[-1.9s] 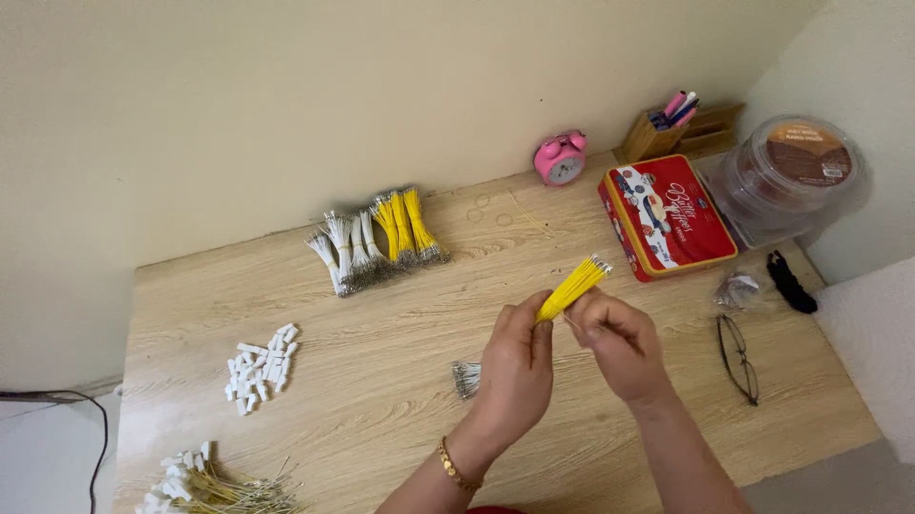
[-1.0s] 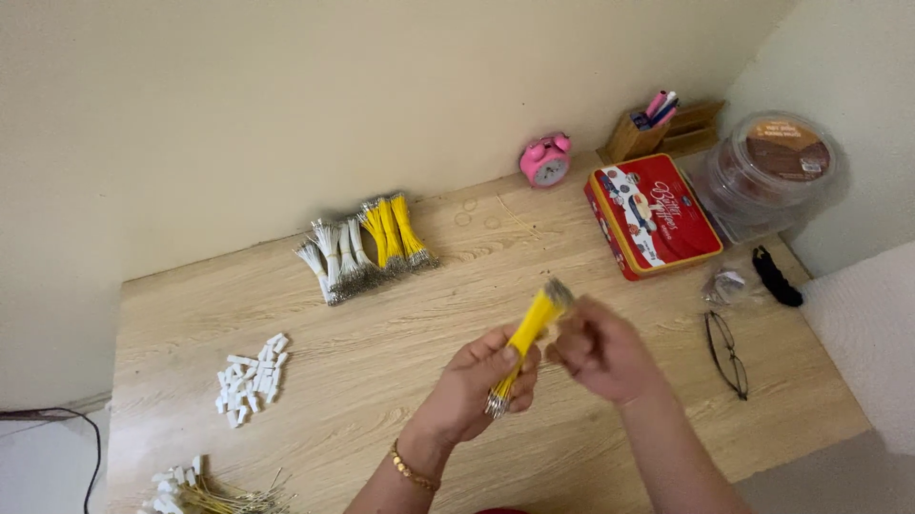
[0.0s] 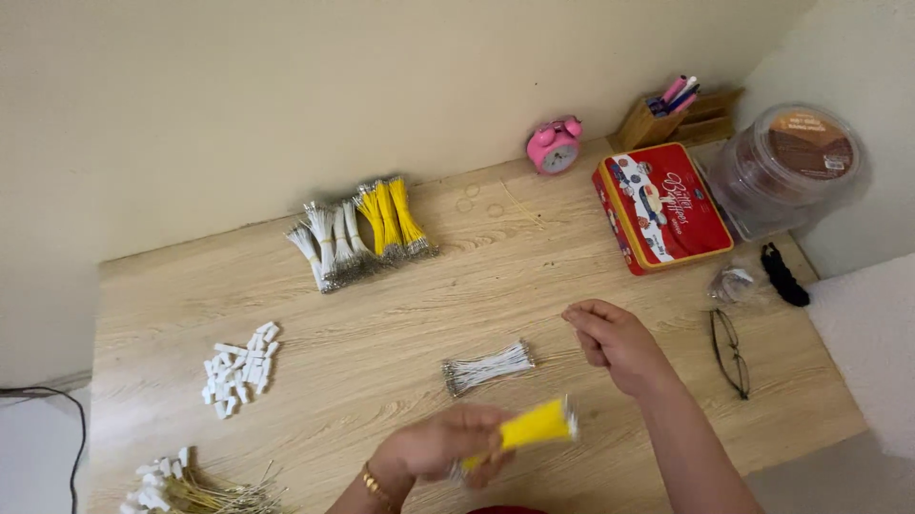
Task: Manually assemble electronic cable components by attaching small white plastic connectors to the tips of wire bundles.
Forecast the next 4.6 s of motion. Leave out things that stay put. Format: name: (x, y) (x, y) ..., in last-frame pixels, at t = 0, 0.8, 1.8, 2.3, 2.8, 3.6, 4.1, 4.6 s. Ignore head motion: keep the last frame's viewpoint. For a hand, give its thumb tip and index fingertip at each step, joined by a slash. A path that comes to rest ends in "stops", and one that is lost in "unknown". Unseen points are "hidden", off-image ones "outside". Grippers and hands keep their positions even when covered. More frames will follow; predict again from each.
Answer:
yellow wire bundle: (526, 430) (480, 368) (612, 252) (608, 256) (598, 258) stops
pile of white plastic connectors: (239, 368) (239, 368) (239, 368) (239, 368) (239, 368) (246, 342) (256, 322) (329, 360)
left hand: (497, 446)/(516, 444) (460, 394)/(479, 377) unknown
right hand: (572, 313)/(566, 318) (476, 207)/(486, 190) (619, 272)/(624, 269) (610, 274)/(630, 266) (546, 314)/(547, 295) (501, 415)/(495, 380) (496, 427)/(494, 390) (494, 426)/(494, 388)

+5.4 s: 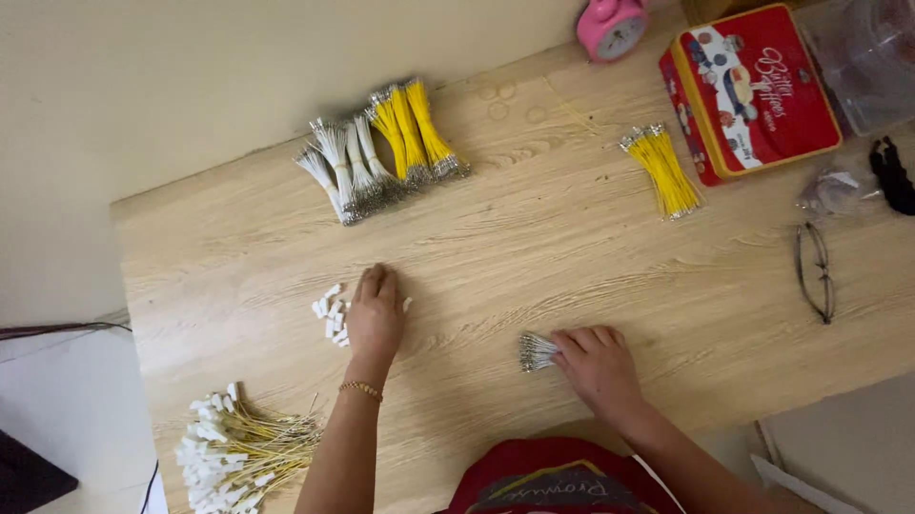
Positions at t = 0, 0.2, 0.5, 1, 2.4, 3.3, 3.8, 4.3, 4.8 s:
pile of white plastic connectors: (339, 314) (340, 319) (377, 322) (405, 312) (396, 318) stops
small bunch of white wires: hidden hidden hidden hidden hidden (552, 338) (594, 306) stops
left hand: (396, 286)/(389, 270) (406, 302)/(405, 288) (342, 285)/(310, 275) (410, 301)/(388, 273) (467, 305)/(468, 291) (550, 380)/(549, 369) (534, 342)/(538, 332) (495, 309)/(495, 296) (493, 309)/(490, 292)
right hand: (553, 359)/(553, 334) (556, 362)/(559, 356) (555, 361)/(554, 344) (551, 363)/(556, 354) (561, 347)/(563, 330) (561, 344)/(558, 338) (580, 318)/(579, 312) (589, 316)/(589, 310) (584, 312)/(580, 312)

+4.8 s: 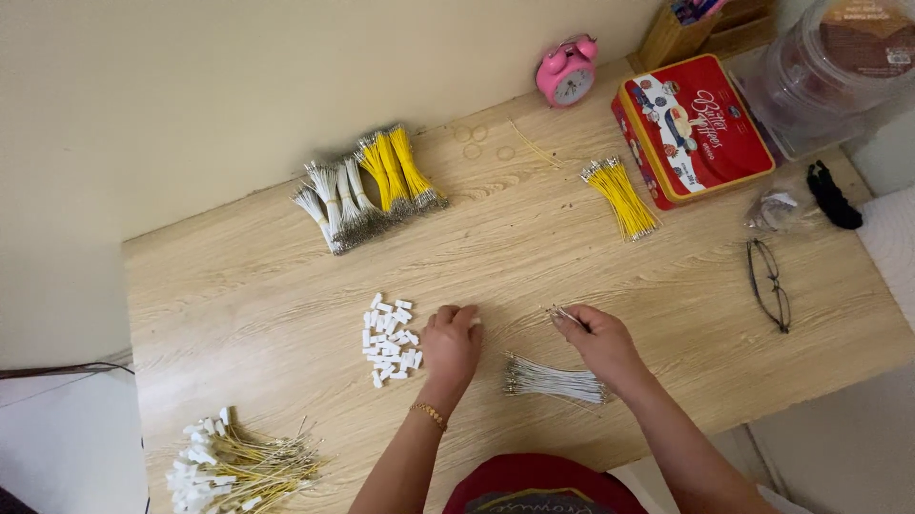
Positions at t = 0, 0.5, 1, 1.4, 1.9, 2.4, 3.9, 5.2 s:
small bunch of white wires: (572, 318) (562, 328) (549, 336) (552, 329) (546, 323) (550, 330) (562, 328) (585, 304)
white plastic connector: (476, 321) (468, 325) (468, 325) (479, 323) (493, 321) hidden (515, 331) (539, 317)
left hand: (479, 329)/(476, 312) (475, 367)/(476, 348) (303, 441)/(300, 405) (482, 327)/(482, 308) (491, 320)/(494, 309) (514, 329)/(519, 333) (510, 338)/(513, 317) (533, 320)/(533, 311)
right hand: (559, 323)/(557, 324) (554, 335)/(549, 329) (539, 347)/(544, 342) (542, 336)/(545, 348) (535, 334)/(538, 335) (537, 339)/(540, 343) (547, 338)/(544, 343) (583, 313)/(579, 317)

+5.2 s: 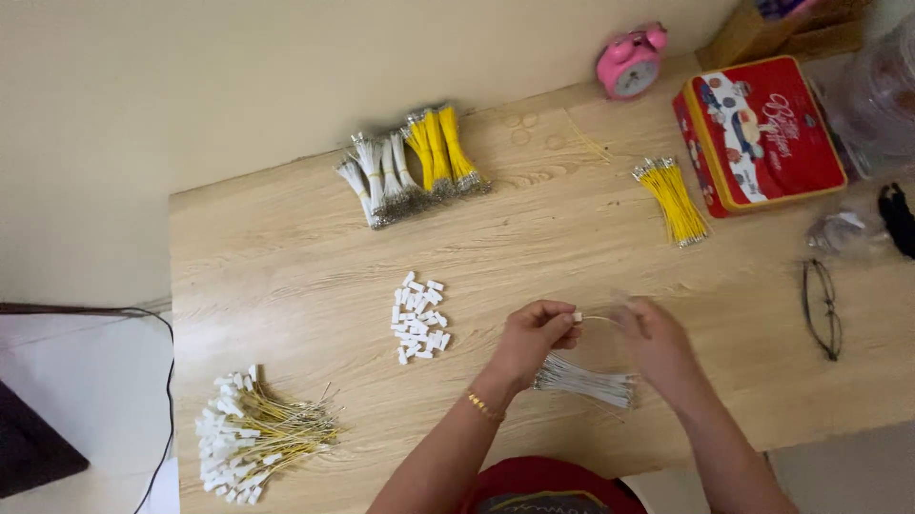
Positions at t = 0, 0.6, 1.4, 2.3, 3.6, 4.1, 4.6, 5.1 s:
small bunch of white wires: (626, 307) (622, 303) (598, 322) (587, 322) (583, 304) (587, 313) (590, 315) (597, 311)
white plastic connector: (576, 316) (554, 305) stops
white plastic connector: hidden hidden (549, 313) (552, 313) (549, 282) stops
left hand: (568, 318)/(569, 309) (442, 291)/(436, 286) (539, 312)/(547, 299) (536, 310)/(543, 305) (468, 287)/(468, 283) (558, 305)/(561, 303) (554, 304)/(559, 311) (535, 291)/(548, 292)
right hand: (624, 316)/(618, 320) (609, 308)/(608, 305) (582, 332)/(584, 329) (579, 332)/(577, 327) (574, 310)/(572, 305) (578, 321)/(581, 319) stops

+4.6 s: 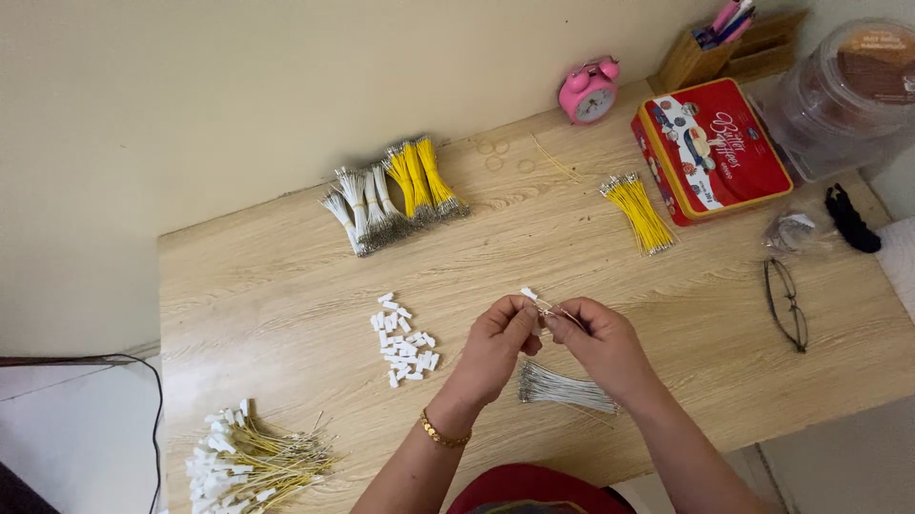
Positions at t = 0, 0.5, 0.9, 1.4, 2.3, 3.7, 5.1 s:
small bunch of white wires: (566, 317) (572, 313) (576, 315) (573, 309) (556, 310) (566, 302) (519, 334)
white plastic connector: hidden (532, 309) (538, 306) (540, 303) (532, 307) (505, 297) (505, 297)
left hand: (532, 308)/(537, 315) (514, 298)/(526, 299) (512, 298)/(530, 295) (517, 297)/(530, 296) (516, 303)/(526, 303) (442, 340)/(433, 325) (477, 333)/(487, 328)
right hand: (553, 321)/(550, 316) (556, 320)/(555, 316) (559, 326)/(558, 324) (562, 321)/(561, 326) (551, 320)/(551, 330) (560, 317)/(572, 288) (498, 345)/(496, 335)

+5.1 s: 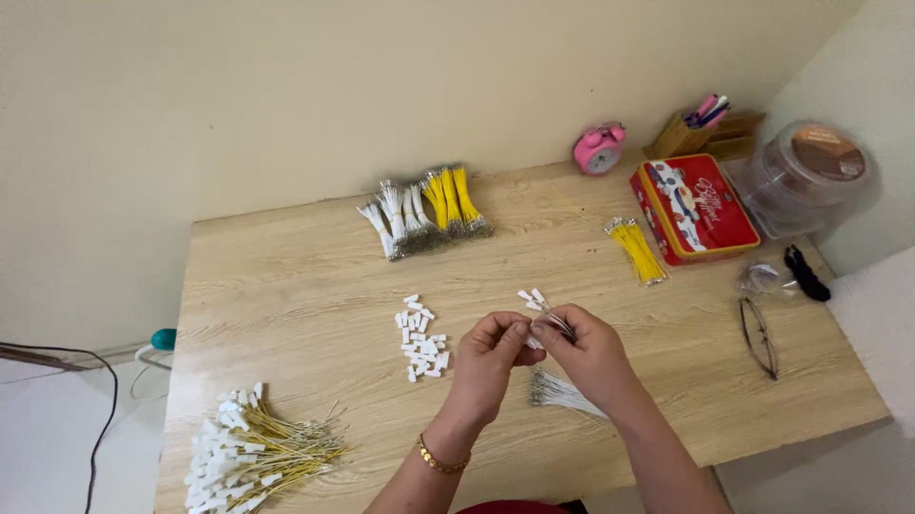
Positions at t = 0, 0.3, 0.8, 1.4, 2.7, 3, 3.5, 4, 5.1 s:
small bunch of white wires: (560, 324) (565, 324) (562, 328) (560, 334) (567, 342) (565, 344) (562, 338) (534, 354) (538, 309)
white plastic connector: (533, 343) (526, 333) (517, 325) (526, 341) (518, 340) (519, 340) (526, 337) (515, 352) hidden
left hand: (519, 327)/(526, 325) (510, 324)/(519, 312) (498, 316)/(506, 306) (514, 325)/(522, 306) (508, 339)/(521, 326) (507, 338)/(523, 325) (513, 337)/(523, 326) (505, 349)/(512, 342) (497, 318)/(495, 303)
right hand: (542, 332)/(539, 325) (548, 333)/(545, 328) (548, 341)/(546, 333) (545, 341)/(539, 334) (555, 353)/(550, 349) (551, 356)/(546, 353) (551, 351)/(547, 347) (533, 360)/(531, 360) (527, 319)/(528, 314)

